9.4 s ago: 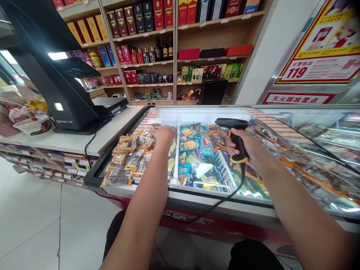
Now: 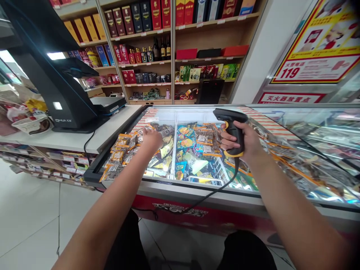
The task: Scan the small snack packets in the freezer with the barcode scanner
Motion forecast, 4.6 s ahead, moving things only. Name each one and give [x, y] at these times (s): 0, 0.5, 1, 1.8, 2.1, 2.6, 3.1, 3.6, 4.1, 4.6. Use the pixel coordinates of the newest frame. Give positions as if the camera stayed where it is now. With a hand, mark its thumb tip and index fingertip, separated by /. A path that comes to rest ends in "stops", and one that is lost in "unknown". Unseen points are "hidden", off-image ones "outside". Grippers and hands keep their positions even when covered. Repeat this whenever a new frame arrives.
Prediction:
black and yellow barcode scanner: [233, 128] [229, 130] [219, 137] [218, 138] [223, 134] [222, 134] [222, 135] [221, 135] [217, 139] [217, 139]
orange-edged snack packet: hidden [179, 141] [177, 126] [178, 126] [186, 136] hidden hidden hidden hidden hidden
orange-edged snack packet: hidden hidden hidden hidden hidden hidden hidden [167, 129] [175, 125] [177, 127]
left hand: [163, 141]/[162, 140] [185, 143]/[176, 139] [174, 127]/[171, 125] [179, 129]/[175, 124] [185, 139]/[179, 131] [199, 145]/[199, 138] [163, 135]/[163, 134] [168, 137]/[163, 131] [175, 127]/[175, 125] [177, 128]/[177, 127]
right hand: [229, 122]/[226, 129] [225, 124]/[222, 131] [212, 132]/[216, 140] [210, 133]/[211, 141] [215, 129]/[218, 138] [215, 129]/[216, 136] [215, 129]/[217, 138] [215, 131]/[215, 138] [209, 135]/[212, 141] [210, 134]/[211, 142]

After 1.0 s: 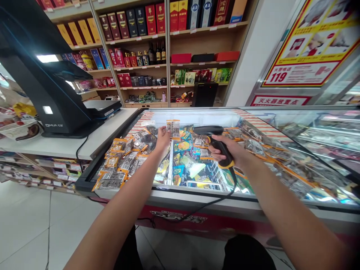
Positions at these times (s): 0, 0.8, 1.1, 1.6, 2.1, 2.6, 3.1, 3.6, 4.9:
orange-edged snack packet: [173, 129] [175, 130] [183, 140] hidden hidden hidden hidden hidden hidden
orange-edged snack packet: hidden hidden hidden hidden hidden [163, 133] [171, 128] [173, 130] hidden
left hand: [170, 131]/[167, 128] [176, 132]/[171, 127] [182, 142]/[176, 134] [195, 149]/[195, 142] [160, 139]/[159, 138] [165, 140]/[159, 134] [171, 131]/[172, 129] [174, 131]/[173, 130] [166, 145]/[159, 141]

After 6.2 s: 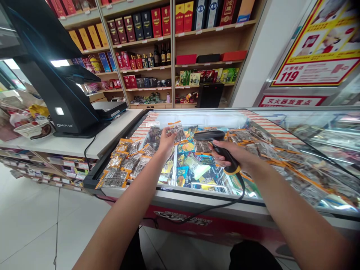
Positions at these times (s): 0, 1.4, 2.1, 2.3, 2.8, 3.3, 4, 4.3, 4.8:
black and yellow barcode scanner: [218, 146] [224, 141] [223, 142] [221, 143] [216, 147] [220, 144] stops
orange-edged snack packet: hidden hidden [175, 133] [172, 129] [175, 132] [179, 143] hidden hidden hidden
left hand: [177, 132]/[172, 129] [171, 147]/[169, 139] [175, 134]/[170, 136] [174, 130]/[172, 133] [175, 136]/[173, 132] [177, 144]/[175, 140] [174, 149]/[170, 143] [141, 148]/[137, 147] [168, 148]/[167, 141]
right hand: [210, 142]/[214, 151] [215, 136]/[225, 146] [214, 136]/[221, 145] [211, 138]/[218, 147] [208, 144]/[212, 152] [211, 139]/[217, 146] stops

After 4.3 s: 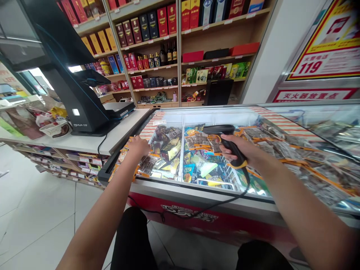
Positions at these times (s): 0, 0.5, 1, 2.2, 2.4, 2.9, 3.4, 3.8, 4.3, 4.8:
orange-edged snack packet: hidden [177, 141] [176, 133] [179, 140] [179, 140] hidden hidden hidden hidden hidden
orange-edged snack packet: hidden hidden hidden hidden [137, 142] [169, 129] [183, 131] [179, 136] [179, 141] [179, 141]
orange-edged snack packet: hidden hidden hidden hidden hidden hidden hidden hidden [140, 158] [148, 152]
left hand: [148, 145]/[145, 145] [174, 146]/[174, 139] [177, 134]/[177, 132] [148, 140]/[139, 137] [142, 146]/[136, 142] [164, 127]/[167, 130] [181, 129]/[178, 126] [178, 132]/[177, 132] [175, 143]/[167, 141] [156, 152]/[149, 149]
right hand: [217, 136]/[224, 144] [216, 136]/[224, 145] [214, 140]/[217, 148] [215, 138]/[223, 148] [215, 138]/[225, 148] [216, 138]/[220, 145] [214, 140]/[216, 149] [215, 137]/[221, 145] stops

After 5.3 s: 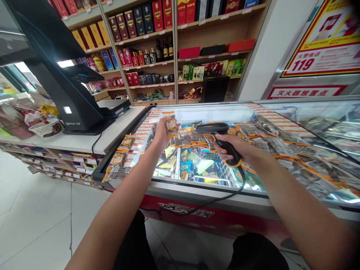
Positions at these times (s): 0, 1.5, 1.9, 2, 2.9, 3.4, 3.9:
orange-edged snack packet: [170, 124] [178, 126] [182, 128] [183, 129] hidden hidden hidden
orange-edged snack packet: hidden [144, 162] [144, 162] [144, 162] [158, 147] [177, 128] [177, 122]
left hand: [168, 117]/[175, 115] [176, 126]/[174, 122] [182, 130]/[174, 120] [183, 135]/[175, 122] [159, 158]/[159, 148] [179, 134]/[171, 128] [179, 123]/[174, 122]

